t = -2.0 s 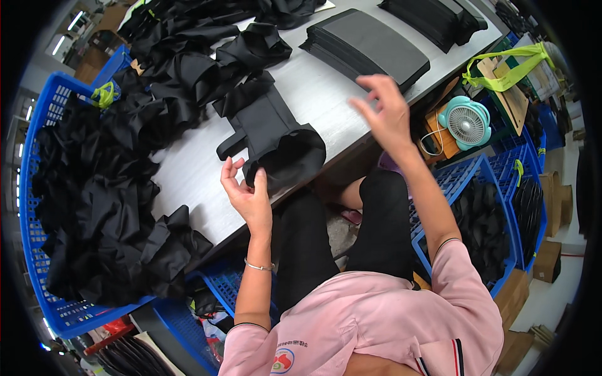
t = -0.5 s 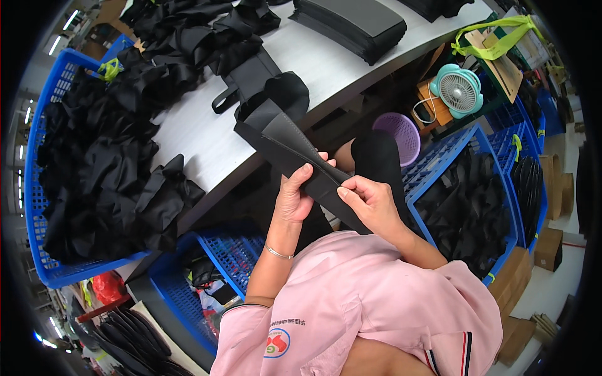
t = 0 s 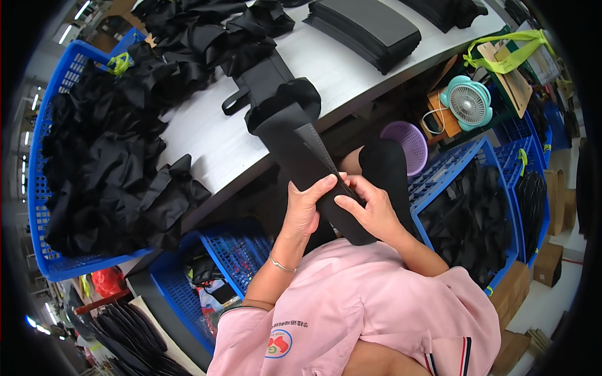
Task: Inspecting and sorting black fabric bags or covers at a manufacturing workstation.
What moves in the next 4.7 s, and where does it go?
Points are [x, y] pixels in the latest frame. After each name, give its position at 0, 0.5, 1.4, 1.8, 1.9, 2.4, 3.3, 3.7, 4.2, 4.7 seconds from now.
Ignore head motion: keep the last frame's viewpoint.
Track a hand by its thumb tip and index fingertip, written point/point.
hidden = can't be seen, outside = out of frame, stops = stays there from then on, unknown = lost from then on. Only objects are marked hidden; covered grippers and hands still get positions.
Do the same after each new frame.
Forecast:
black fabric cover with strap loop: [268, 83] [268, 83] [316, 107] [328, 110] [329, 111] [330, 120] [293, 109] [288, 97] [284, 109] [279, 109]
dark gray rectangular insert sheet: [312, 169] [330, 158] [341, 183] [349, 180] [349, 180] [349, 182] hidden hidden hidden hidden
left hand: [327, 174]/[328, 167] [302, 153]/[287, 140] [318, 181]/[328, 158] [323, 170]/[313, 134] [322, 170]/[323, 139] [331, 178]/[332, 152] [280, 168]/[282, 157] [305, 165]/[310, 167] [283, 167]/[278, 161] [274, 131]/[275, 116]
right hand: [339, 201]/[343, 183] [352, 187]/[348, 172] [335, 136]/[327, 129] [352, 133]/[337, 125] [352, 136]/[337, 129] [354, 140]/[339, 133] [304, 144]/[295, 135] [296, 162]/[290, 150] [283, 162]/[286, 152] [277, 169]/[279, 158]

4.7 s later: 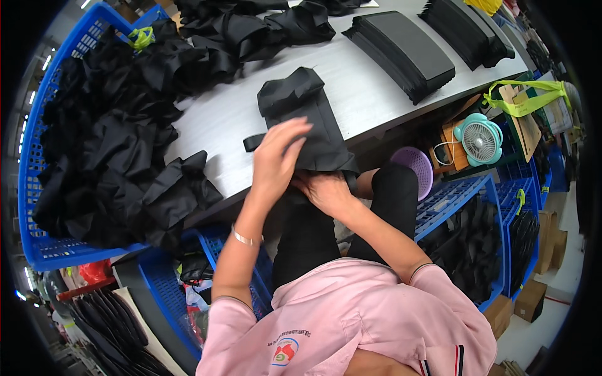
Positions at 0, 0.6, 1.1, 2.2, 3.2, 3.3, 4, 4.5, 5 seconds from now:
black fabric cover with strap loop: [310, 122] [310, 136] [303, 138] [306, 140] [335, 174] [346, 176] [362, 197] [376, 194] [379, 191]
left hand: [303, 145]/[308, 130] [311, 99]/[299, 75] [313, 100]/[299, 75] [321, 105]/[297, 74] [320, 187]/[323, 179] [330, 193]/[331, 184] [337, 205]/[334, 208] [349, 199]/[349, 198] [349, 190]/[338, 192]
right hand: [295, 182]/[297, 171] [299, 188]/[299, 175] [336, 167]/[332, 155] [347, 172]/[346, 158] [373, 214]/[368, 207] [384, 211]/[379, 202] [391, 147]/[393, 131] [403, 143]/[409, 133] [411, 144]/[419, 140]

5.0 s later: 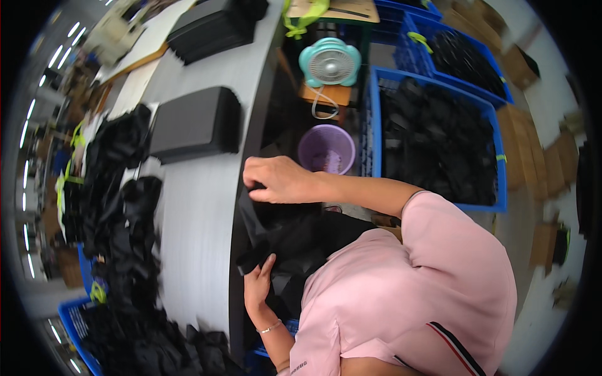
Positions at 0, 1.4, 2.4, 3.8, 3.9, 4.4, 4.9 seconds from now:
black fabric cover with strap loop: [285, 240] [293, 219] [350, 146] hidden hidden hidden hidden
black fabric cover with strap loop: [207, 353] [207, 353] [207, 353] [207, 353] [207, 353] [188, 293] [199, 301]
left hand: [273, 256]/[273, 260] [289, 235]/[281, 229] [345, 162]/[344, 164] [229, 310]/[216, 315] [223, 322]/[212, 330] [212, 311]/[200, 309] [235, 298]/[208, 302]
right hand: [255, 196]/[257, 186] [391, 126]/[392, 122] [374, 168]/[363, 164] [305, 219]/[296, 217] [296, 235]/[286, 236] [226, 303]/[202, 285] [217, 269]/[205, 274]

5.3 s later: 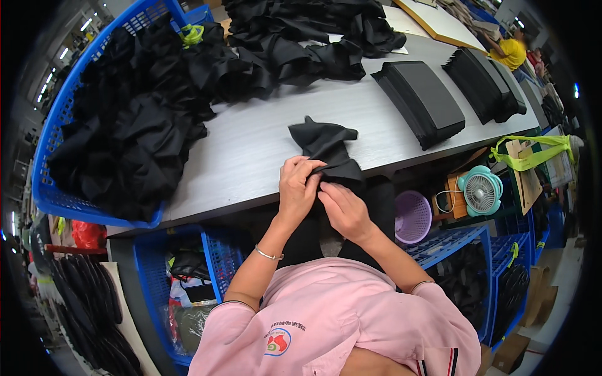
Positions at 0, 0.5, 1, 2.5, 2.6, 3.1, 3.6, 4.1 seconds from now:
black fabric cover with strap loop: [329, 155] [360, 158] [373, 163] [380, 213] [379, 216] [383, 230] [392, 182] [366, 165]
left hand: [320, 176]/[322, 167] [350, 182]/[347, 183] [365, 197]/[362, 197] [379, 249]/[372, 251] [377, 249]/[371, 253] [372, 231]/[357, 193] [378, 213]/[376, 200] [341, 128]/[346, 135]
right hand: [329, 196]/[327, 188] [345, 195]/[345, 188] [356, 201]/[356, 193] [358, 204]/[352, 200] [355, 203]/[349, 198] [351, 205]/[350, 198] [361, 171]/[359, 161] [356, 197]/[351, 180]

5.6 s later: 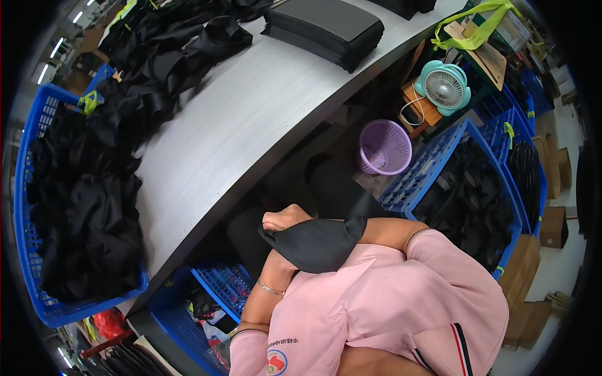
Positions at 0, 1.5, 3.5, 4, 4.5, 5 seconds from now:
black fabric cover with strap loop: [318, 242] [265, 224] [229, 129] [227, 141] [229, 130] [234, 112]
left hand: [308, 232]/[316, 224] [262, 195]/[275, 168] [221, 169]/[211, 155] [267, 173]/[262, 158] [212, 153]/[210, 144] [254, 134]/[244, 137]
right hand: [269, 230]/[271, 225] [280, 144]/[272, 147] [293, 139]/[286, 138] [282, 142]/[275, 136] [280, 119]/[288, 116] [275, 134]/[277, 119]

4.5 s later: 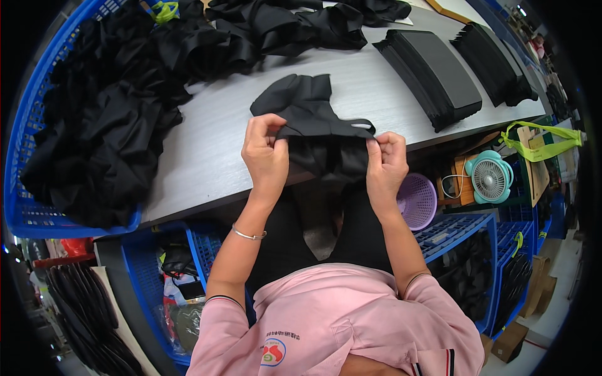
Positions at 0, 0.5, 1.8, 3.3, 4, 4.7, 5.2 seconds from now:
black fabric cover with strap loop: [313, 124] [329, 110] [327, 97] [337, 98] [331, 92] [368, 146] [372, 144]
dark gray rectangular insert sheet: [440, 68] [440, 68] [443, 66] [323, 170] [352, 181] hidden hidden
left hand: [282, 136]/[286, 126] [336, 143]/[324, 140] [336, 104]/[324, 105] [351, 191]/[357, 178] [298, 134]/[305, 117] [372, 224]/[396, 217] [357, 208]/[350, 166]
right hand: [364, 141]/[372, 143] [352, 152]/[362, 139] [431, 88]/[443, 81] [364, 208]/[375, 192] [369, 194]/[371, 175] [357, 186]/[357, 176] [380, 154]/[370, 140]

